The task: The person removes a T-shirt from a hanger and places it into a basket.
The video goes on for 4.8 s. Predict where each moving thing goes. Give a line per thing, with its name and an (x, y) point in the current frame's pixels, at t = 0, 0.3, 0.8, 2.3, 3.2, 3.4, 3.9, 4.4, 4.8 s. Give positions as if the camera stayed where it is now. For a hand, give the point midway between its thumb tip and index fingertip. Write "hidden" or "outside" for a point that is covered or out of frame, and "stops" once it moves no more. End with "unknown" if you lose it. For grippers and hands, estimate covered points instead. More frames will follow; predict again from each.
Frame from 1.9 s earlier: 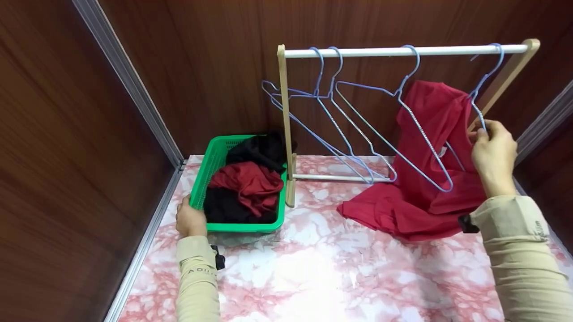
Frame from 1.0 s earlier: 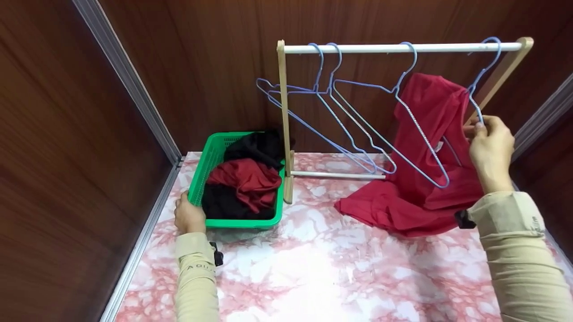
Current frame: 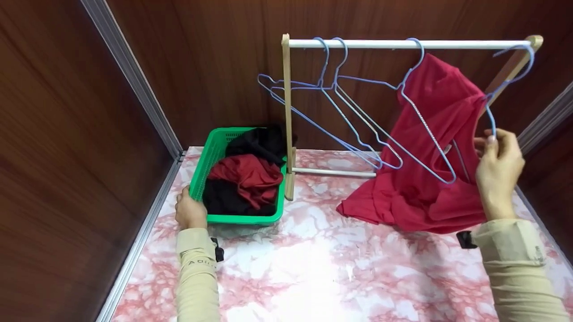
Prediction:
bright red T-shirt: (434, 161) (427, 169) (415, 179) (392, 206) (397, 215) (395, 213) (393, 211) (390, 210) (394, 204)
blue wire hanger: (479, 116) (470, 135) (453, 159) (402, 208) (380, 217) (377, 217) stops
left hand: (198, 190) (198, 190) (197, 190) (329, 185) (348, 197) (355, 200) (369, 204) (365, 204) (370, 203)
right hand: (491, 131) (485, 147) (473, 173) (424, 213) (406, 224) (403, 223) (401, 221) (392, 221) (377, 213)

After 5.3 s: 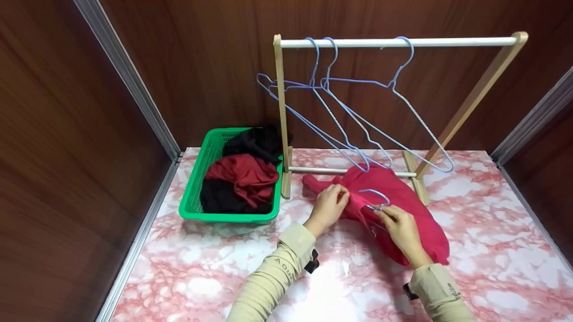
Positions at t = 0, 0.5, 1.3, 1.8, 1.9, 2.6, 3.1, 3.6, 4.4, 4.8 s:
bright red T-shirt: (385, 202) (381, 208) (380, 208) (381, 206) (380, 205) (377, 202) (374, 200) (372, 202) (377, 211) (376, 214)
blue wire hanger: (374, 215) (385, 216) (386, 214) (391, 216) (392, 215) (397, 216) (394, 213) (389, 203) (389, 192) (383, 195)
left hand: (352, 191) (344, 191) (357, 194) (337, 180) (334, 179) (323, 178) (317, 184) (313, 186) (325, 191) (333, 193)
right hand: (380, 208) (392, 209) (390, 207) (400, 209) (401, 210) (410, 216) (409, 212) (416, 210) (415, 207) (402, 211)

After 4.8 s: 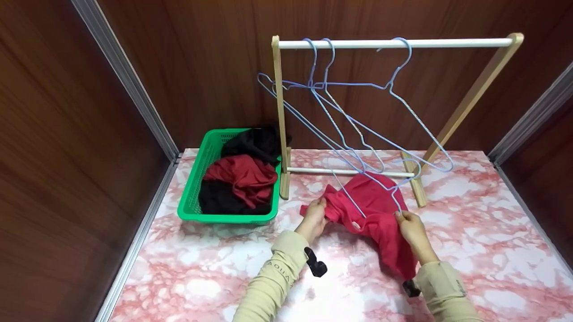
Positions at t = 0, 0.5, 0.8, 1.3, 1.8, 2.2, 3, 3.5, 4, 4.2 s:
bright red T-shirt: (374, 215) (372, 220) (371, 223) (374, 229) (376, 230) (374, 233) (339, 217) (283, 184) (252, 152) (239, 138)
blue wire hanger: (381, 195) (387, 186) (386, 184) (385, 180) (401, 174) (405, 165) (429, 155) (441, 151) (463, 129) (467, 124)
left hand: (331, 194) (364, 210) (376, 219) (371, 224) (367, 223) (362, 227) (313, 189) (256, 158) (221, 121) (204, 106)
right hand: (400, 211) (399, 198) (394, 197) (397, 197) (410, 185) (416, 174) (443, 158) (458, 151) (483, 131) (487, 124)

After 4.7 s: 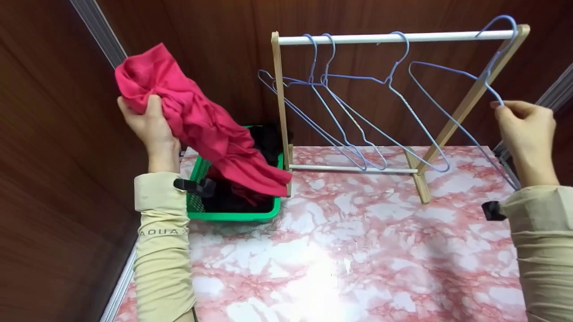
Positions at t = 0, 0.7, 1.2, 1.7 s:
bright red T-shirt: hidden (214, 154) (240, 179) (239, 182)
blue wire hanger: hidden (461, 96) (454, 103) (451, 103)

